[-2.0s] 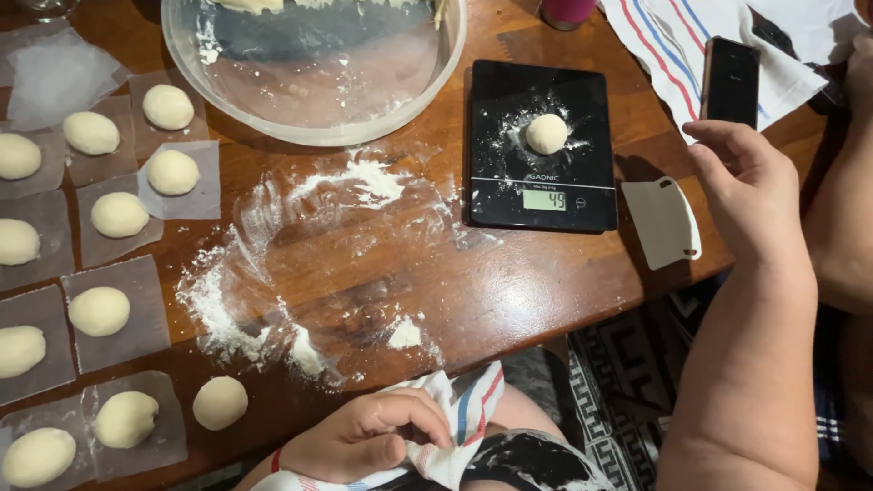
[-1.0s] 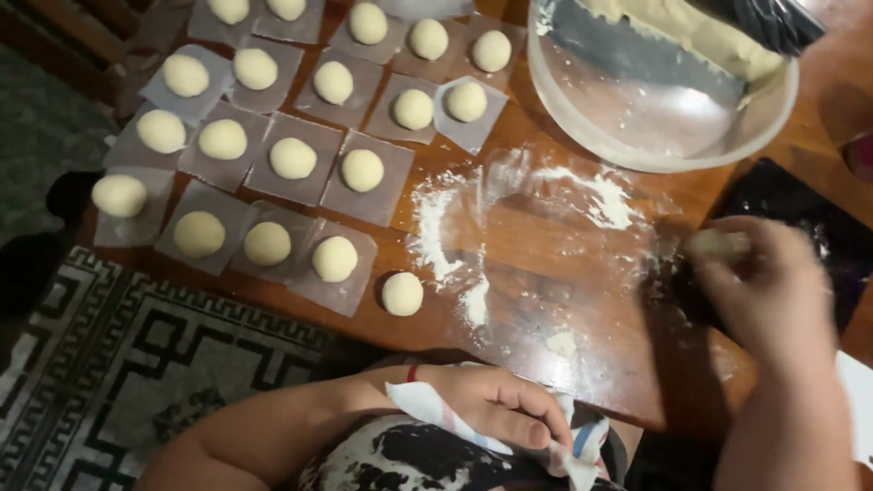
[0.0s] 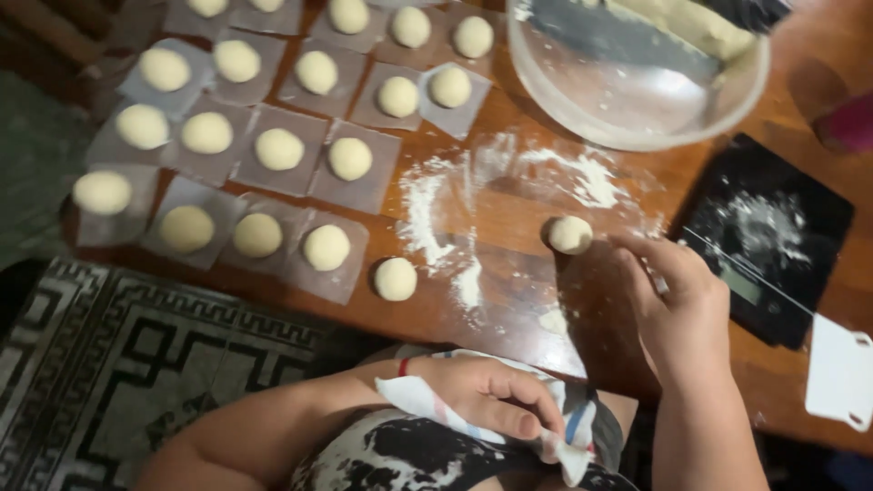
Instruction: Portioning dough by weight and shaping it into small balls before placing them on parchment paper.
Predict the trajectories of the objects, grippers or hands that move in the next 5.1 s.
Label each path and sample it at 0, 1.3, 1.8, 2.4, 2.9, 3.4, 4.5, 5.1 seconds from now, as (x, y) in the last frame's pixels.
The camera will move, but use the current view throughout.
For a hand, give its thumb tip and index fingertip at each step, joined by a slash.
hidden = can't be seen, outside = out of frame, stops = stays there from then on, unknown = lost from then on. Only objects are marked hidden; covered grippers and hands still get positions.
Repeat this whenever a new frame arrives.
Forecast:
white towel with red and blue stripes: (562, 430) (492, 480) (518, 489) outside (509, 411) stops
left hand: (535, 429)/(559, 437) outside outside outside outside (390, 25)/(394, 27) outside outside
right hand: (624, 257)/(614, 245) outside outside/(577, 460) outside outside (614, 286)/(603, 271) (560, 263)/(573, 227) (550, 226)/(575, 218)

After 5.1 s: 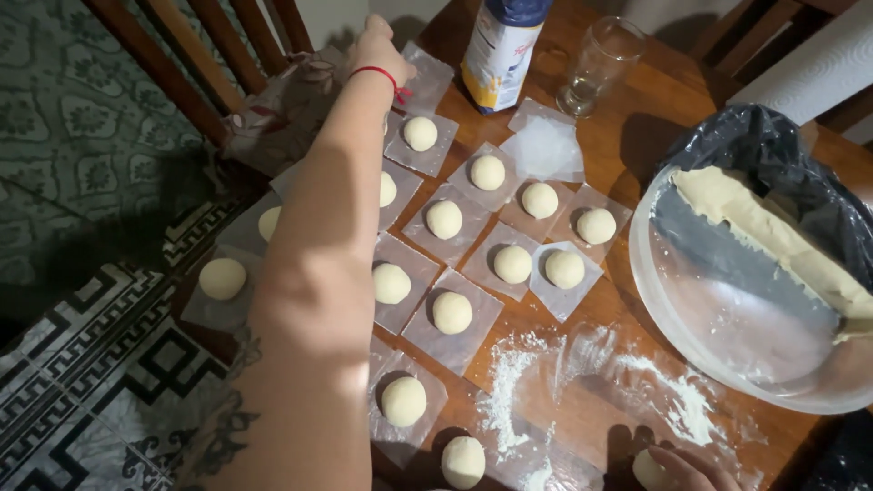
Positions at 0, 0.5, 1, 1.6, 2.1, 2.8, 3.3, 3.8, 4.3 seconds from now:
round dough ball: (653, 468) (653, 468) (653, 468) (653, 468) (653, 468) (653, 468) (632, 449) (559, 162) (498, 103)
translucent parchment square: hidden hidden hidden hidden (511, 119) hidden hidden (491, 125) (491, 125)
left hand: (410, 71)/(390, 41) (489, 104)/(477, 104) (525, 118)/(494, 102) (518, 116)/(520, 121) (503, 125)/(478, 136) (636, 437)/(670, 410) (626, 453)/(649, 457) (555, 181)/(574, 158) (496, 107)/(503, 89)
right hand: (628, 443)/(658, 445) (635, 476)/(657, 446) (640, 485)/(651, 438) (638, 483)/(651, 435) (628, 490)/(634, 431) outside outside unknown

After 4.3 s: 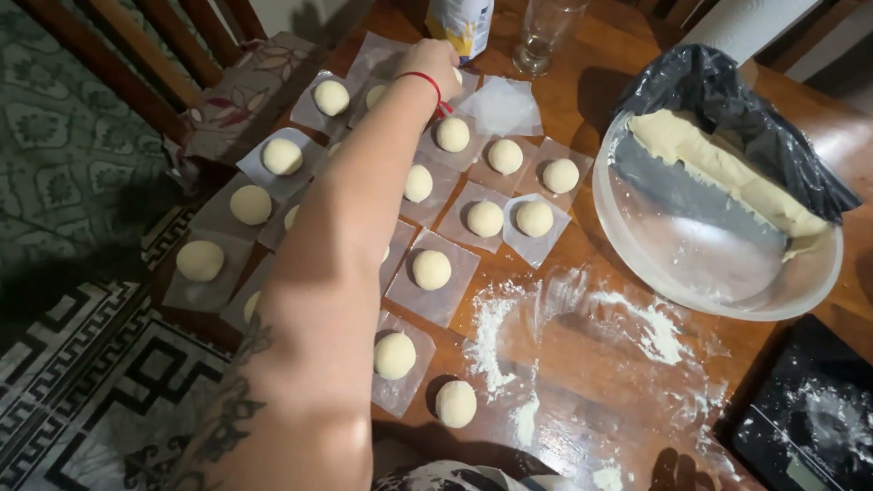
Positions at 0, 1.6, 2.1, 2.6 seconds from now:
round dough ball: (456, 404) (394, 52) (383, 64) (383, 64)
left hand: (452, 80)/(458, 62) (404, 68)/(398, 39) (379, 29)/(373, 36) (402, 166)/(414, 141)

